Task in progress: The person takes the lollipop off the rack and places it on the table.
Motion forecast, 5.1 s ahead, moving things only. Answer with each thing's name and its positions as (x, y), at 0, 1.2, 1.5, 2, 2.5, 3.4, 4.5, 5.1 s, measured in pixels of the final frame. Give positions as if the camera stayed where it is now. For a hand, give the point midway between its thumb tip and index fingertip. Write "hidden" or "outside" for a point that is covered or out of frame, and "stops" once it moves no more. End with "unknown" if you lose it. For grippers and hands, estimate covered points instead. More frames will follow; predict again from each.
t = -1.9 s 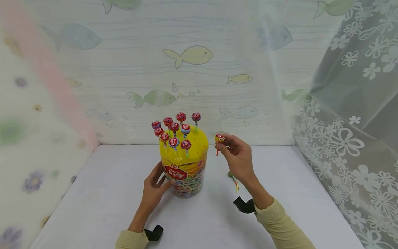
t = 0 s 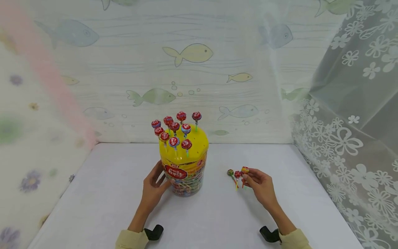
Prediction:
orange-wrapped lollipop: (245, 171) (252, 177) (250, 175) (249, 173) (249, 173) (249, 173) (249, 173) hidden
right hand: (242, 174) (251, 179) (250, 177) (249, 176) (249, 177) (228, 164) (197, 126) (194, 123)

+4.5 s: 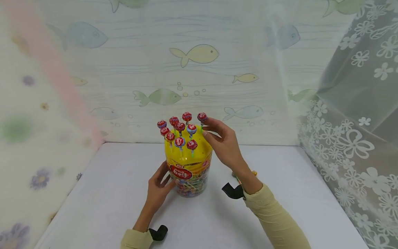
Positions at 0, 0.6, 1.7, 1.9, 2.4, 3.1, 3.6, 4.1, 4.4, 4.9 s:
purple-wrapped lollipop: (202, 118) (201, 119) (202, 119) (203, 118) (206, 116) (215, 124) (223, 130) (229, 141) (232, 152) (238, 166)
right hand: (202, 126) (199, 123) (199, 123) (200, 122) (202, 119) (211, 128) (219, 133) (224, 145) (227, 155) (234, 169)

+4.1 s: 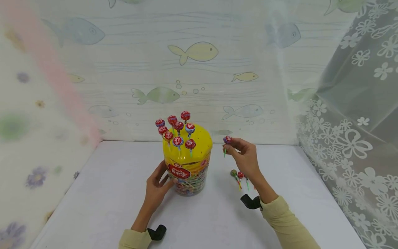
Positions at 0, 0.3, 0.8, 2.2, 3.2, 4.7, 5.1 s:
purple-wrapped lollipop: (228, 140) (230, 151) (236, 165) (259, 175) (258, 174) hidden (257, 176)
right hand: (223, 144) (226, 154) (233, 169) (256, 179) (257, 177) (222, 163) (208, 152)

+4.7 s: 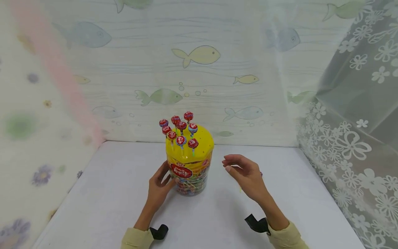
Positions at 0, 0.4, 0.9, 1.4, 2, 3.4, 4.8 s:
red-wrapped lollipop: (193, 144) (193, 144) (193, 144) (192, 145) (192, 144) (213, 145) (252, 174)
right hand: (224, 163) (210, 152) (193, 148) (191, 148) (190, 147) (209, 147) (248, 176)

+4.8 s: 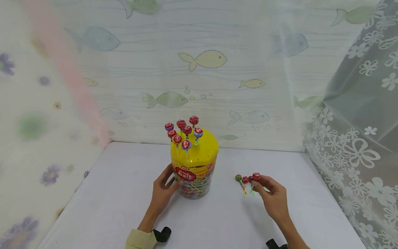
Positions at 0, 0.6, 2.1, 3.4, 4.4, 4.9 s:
red-wrapped lollipop: (256, 178) (262, 181) (270, 187) (270, 180) hidden hidden
right hand: (252, 180) (257, 185) (268, 191) (270, 183) (262, 179) (243, 172)

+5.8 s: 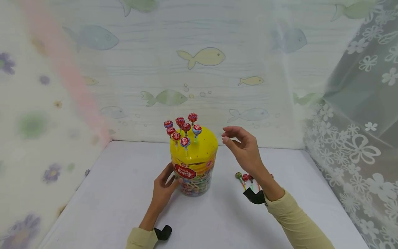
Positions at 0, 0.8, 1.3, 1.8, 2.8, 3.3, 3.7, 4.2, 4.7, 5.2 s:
blue-wrapped lollipop: (197, 130) (197, 130) (197, 129) (196, 130) (203, 130) (212, 135) (222, 141) (230, 149) (237, 163) (249, 173)
right hand: (221, 135) (200, 132) (192, 132) (191, 132) (200, 132) (209, 137) (218, 142) (226, 151) (233, 165) (247, 177)

